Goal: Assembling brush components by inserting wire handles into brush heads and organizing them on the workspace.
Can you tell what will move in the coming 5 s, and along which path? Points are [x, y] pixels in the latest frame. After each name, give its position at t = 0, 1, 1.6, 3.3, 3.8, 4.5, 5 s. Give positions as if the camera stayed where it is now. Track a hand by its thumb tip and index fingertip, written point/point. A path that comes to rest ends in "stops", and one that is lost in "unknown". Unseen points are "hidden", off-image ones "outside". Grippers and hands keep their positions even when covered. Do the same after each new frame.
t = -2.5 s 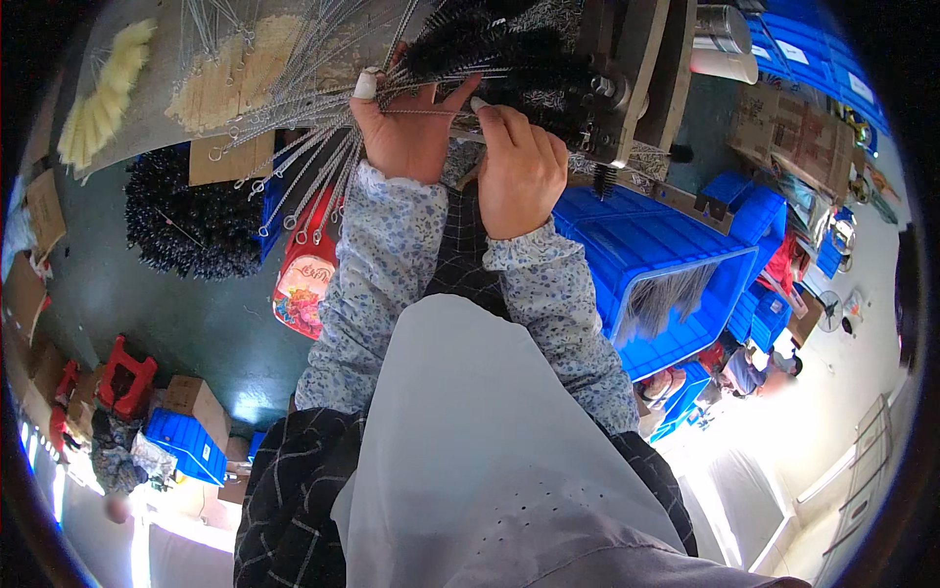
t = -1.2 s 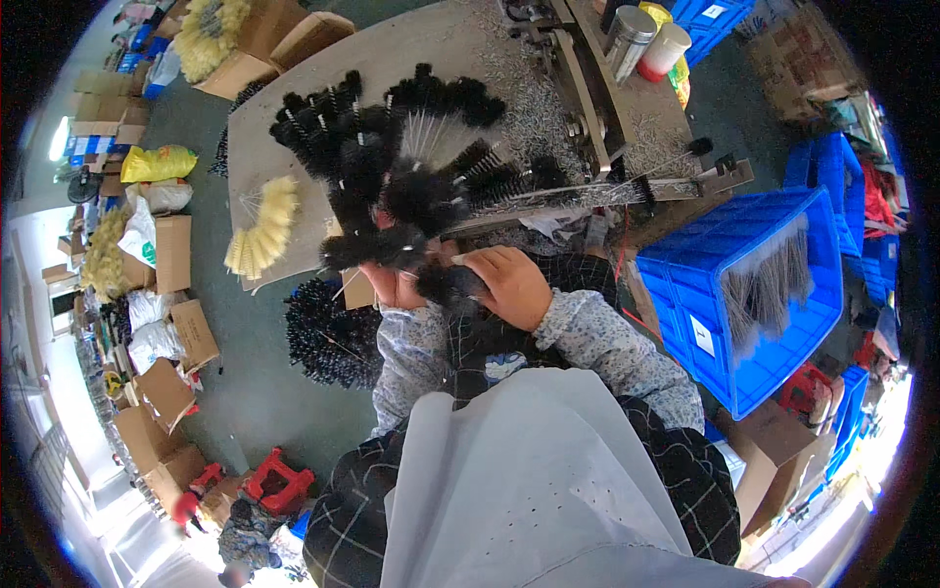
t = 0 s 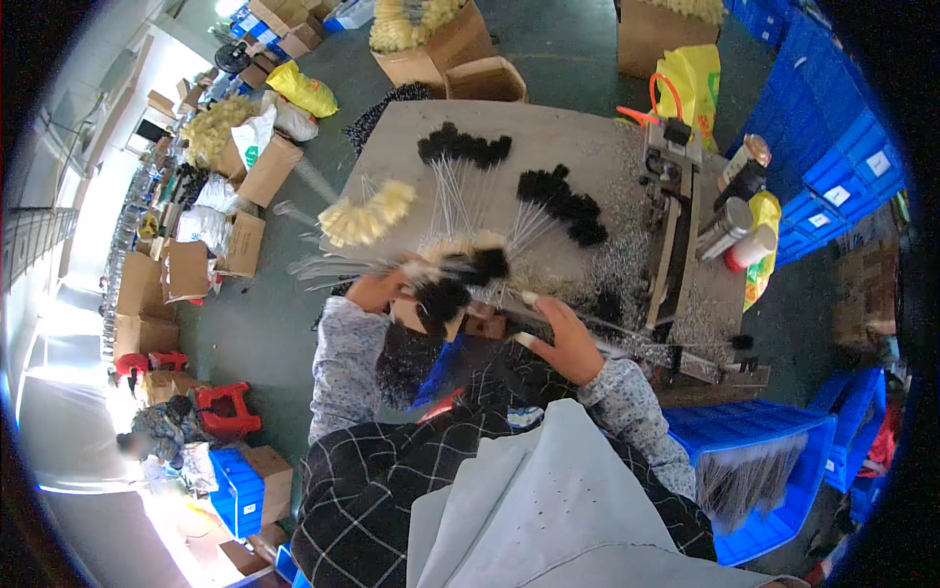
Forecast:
bunch of black wire-handled brushes: [426, 275] [471, 244] [455, 225] [478, 237] [508, 121] [525, 179] [525, 179]
left hand: [411, 267]/[417, 261] [479, 234]/[489, 242] [467, 237]/[473, 243] [487, 265]/[501, 238] [432, 236]/[437, 235] [465, 217]/[427, 211] [477, 223]/[449, 195]
right hand: [523, 342]/[531, 296] [452, 207]/[452, 213] [444, 176]/[451, 175] [461, 198]/[464, 198] [489, 121]/[493, 101] [511, 258]/[493, 251] [520, 271]/[497, 260]

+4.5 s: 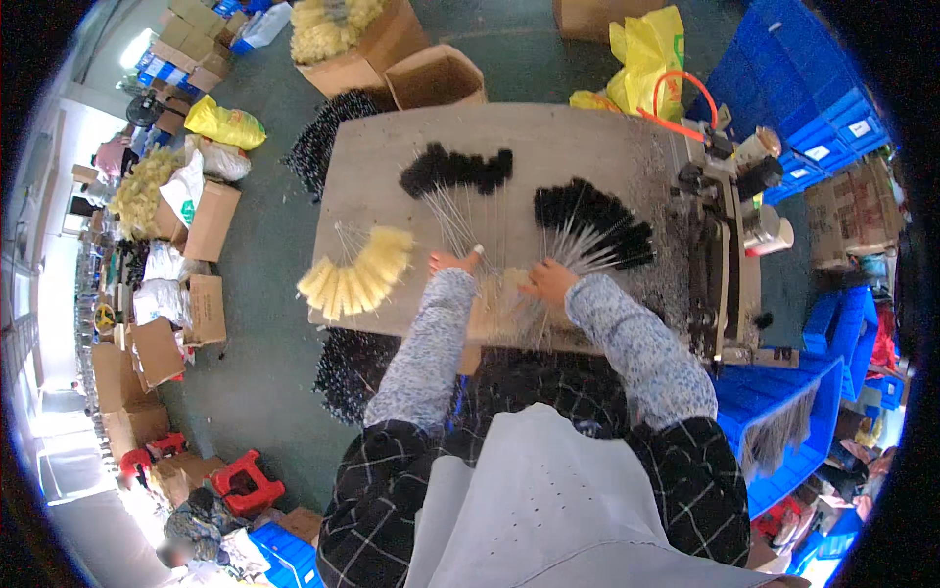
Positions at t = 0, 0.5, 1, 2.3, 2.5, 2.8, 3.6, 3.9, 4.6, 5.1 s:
bunch of black wire-handled brushes: [458, 194] [460, 192] [459, 209] [435, 240] [443, 233] [434, 234] [430, 218] [407, 230] [615, 399] [621, 430]
left hand: [487, 254]/[437, 252] [498, 256]/[459, 229] [474, 271]/[445, 245] [408, 252]/[397, 235] [447, 244]/[416, 205] [442, 243]/[414, 210] [442, 243]/[447, 221] [455, 257]/[469, 233] [535, 389]/[552, 360] [560, 412]/[570, 395]
right hand: [548, 292]/[526, 287] [560, 304]/[533, 297] [565, 287]/[530, 265] [430, 242]/[423, 226] [438, 237]/[430, 219] [427, 241]/[428, 213] [411, 237]/[417, 212] [348, 277]/[343, 228] [576, 431]/[580, 401] [602, 441]/[602, 416]

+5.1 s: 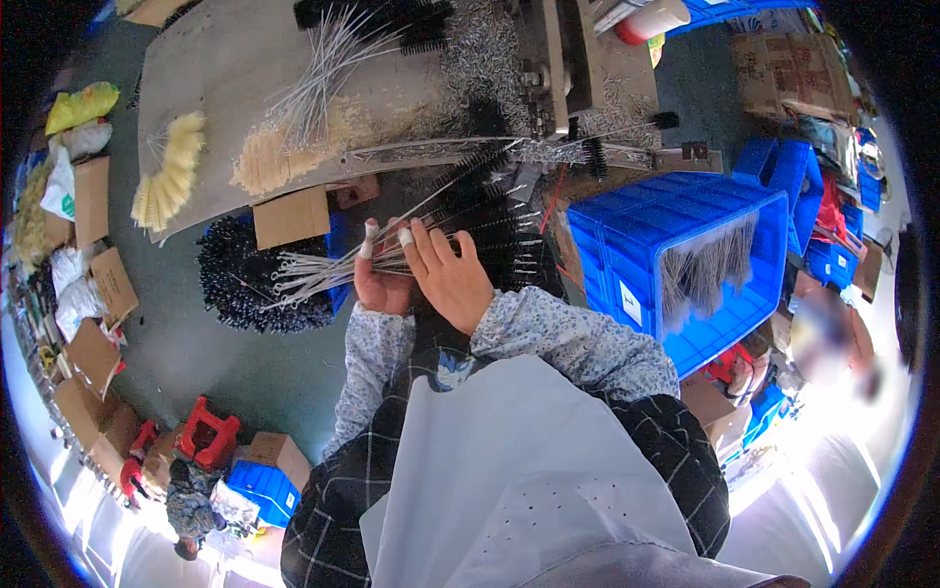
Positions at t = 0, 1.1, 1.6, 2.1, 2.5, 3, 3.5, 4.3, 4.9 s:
bunch of black wire-handled brushes: [411, 250] [406, 190] [388, 215] [295, 195] [319, 210] [407, 183] [435, 169] [437, 162] [438, 161]
left hand: [362, 245]/[372, 221] [367, 181]/[385, 167] [331, 192]/[353, 177] [231, 180]/[248, 154] [245, 188]/[258, 166] [358, 161]/[371, 146] [406, 148]/[417, 135] stops
right hand: [425, 273]/[412, 238] [413, 231]/[404, 196] [488, 209]/[513, 167] [432, 83]/[409, 79] [412, 118]/[399, 109] [434, 217]/[448, 167] [453, 192]/[478, 149] [460, 186]/[483, 147] [460, 188]/[479, 148]

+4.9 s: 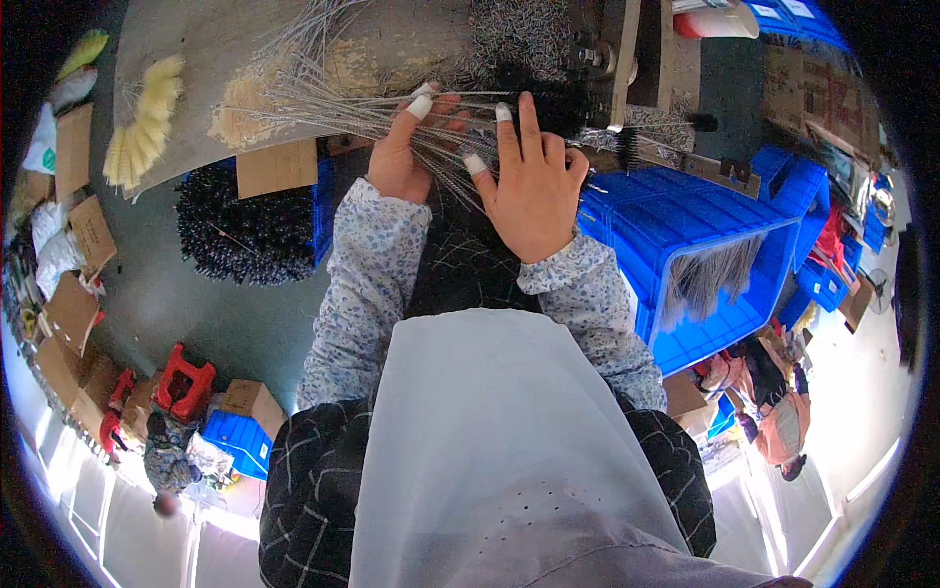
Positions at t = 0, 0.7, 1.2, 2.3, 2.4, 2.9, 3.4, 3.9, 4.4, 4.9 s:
bunch of black wire-handled brushes: [455, 129] [445, 133] [449, 122] [454, 118] [456, 120] [444, 141] [440, 145] [454, 142] [450, 145] [453, 131]
left hand: [421, 103]/[432, 89] [402, 106]/[416, 93] [411, 94]/[423, 81] [409, 90]/[420, 78] [410, 92]/[421, 80] [398, 112]/[411, 97] [395, 119]/[408, 106] [406, 120]/[415, 107] [401, 131]/[411, 116] [418, 118]/[419, 112]
right hand: [479, 166]/[508, 122] [468, 165]/[495, 118] [473, 151]/[503, 107] [480, 153]/[509, 106] [480, 152]/[507, 108] [469, 170]/[499, 125] [462, 171]/[498, 113] [473, 172]/[508, 119] [458, 185]/[499, 128] [475, 161]/[525, 107]

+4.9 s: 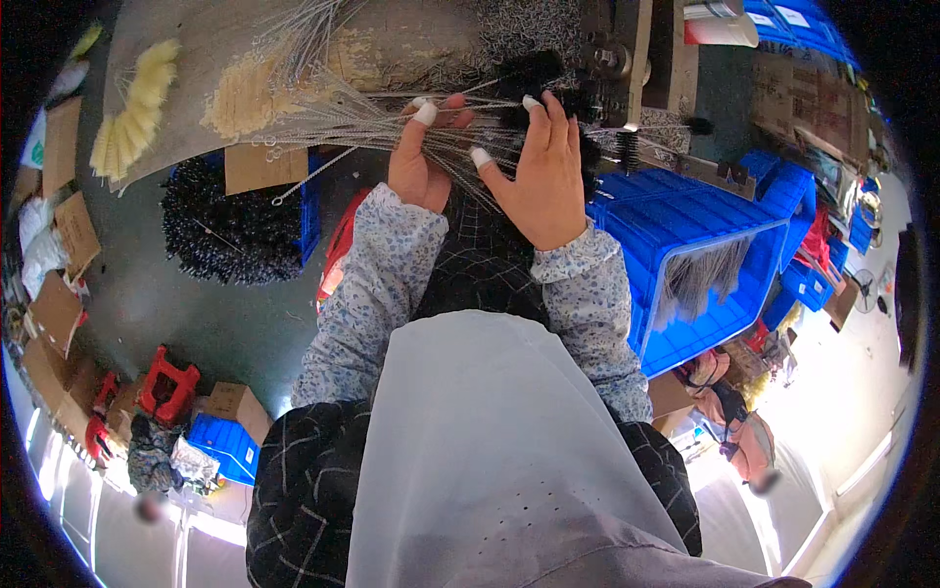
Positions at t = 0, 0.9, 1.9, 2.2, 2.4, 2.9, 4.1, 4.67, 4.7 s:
bunch of black wire-handled brushes: [463, 125] [467, 117] [469, 110] [463, 109] [466, 107] [469, 106] [447, 124] stops
left hand: [426, 110]/[426, 105] [420, 96]/[427, 90] [431, 76]/[439, 71] [427, 78]/[433, 74] [429, 78]/[434, 73] [425, 76]/[436, 72] [368, 102]/[382, 89] [386, 102]/[396, 91] [389, 98]/[399, 88]
right hand: [484, 156]/[538, 104] [487, 151]/[535, 95] [492, 138]/[542, 88] [487, 141]/[539, 89] [487, 142]/[541, 91] [488, 144]/[540, 90] [473, 171]/[513, 122] [473, 173]/[520, 118] [474, 169]/[522, 114]

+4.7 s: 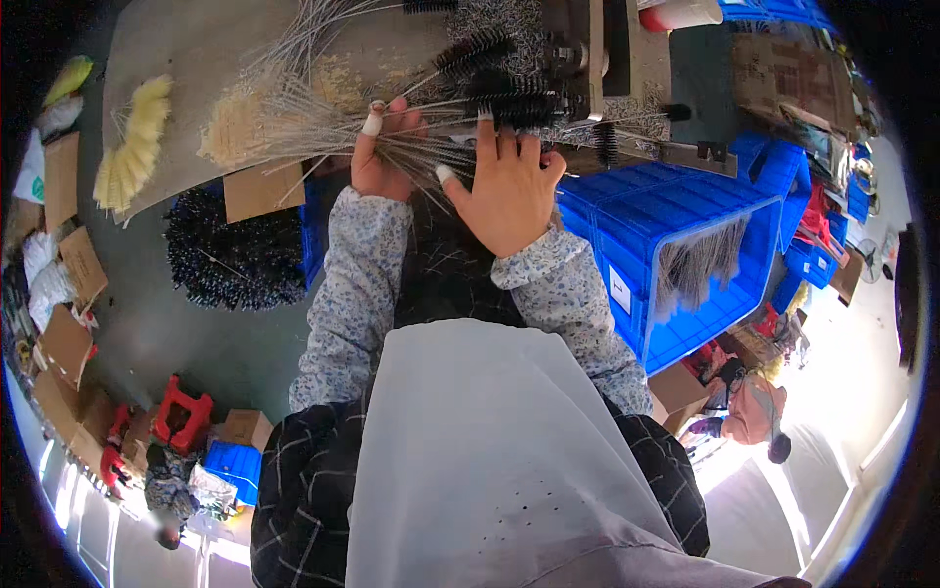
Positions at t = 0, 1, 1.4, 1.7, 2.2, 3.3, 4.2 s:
bunch of black wire-handled brushes: [423, 135] [432, 118] [416, 133] [392, 136] [400, 129] [424, 116] [426, 116]
left hand: [369, 118]/[378, 107] [380, 99]/[387, 92] [351, 110]/[370, 104] [316, 120]/[335, 109] [322, 118]/[339, 105] [369, 93]/[376, 87] [364, 97]/[384, 83]
right hand: [453, 177]/[493, 120] [456, 161]/[499, 106] [442, 171]/[488, 109] [436, 164]/[455, 114] [451, 170]/[475, 127] [477, 141]/[502, 97] [477, 145]/[504, 101]

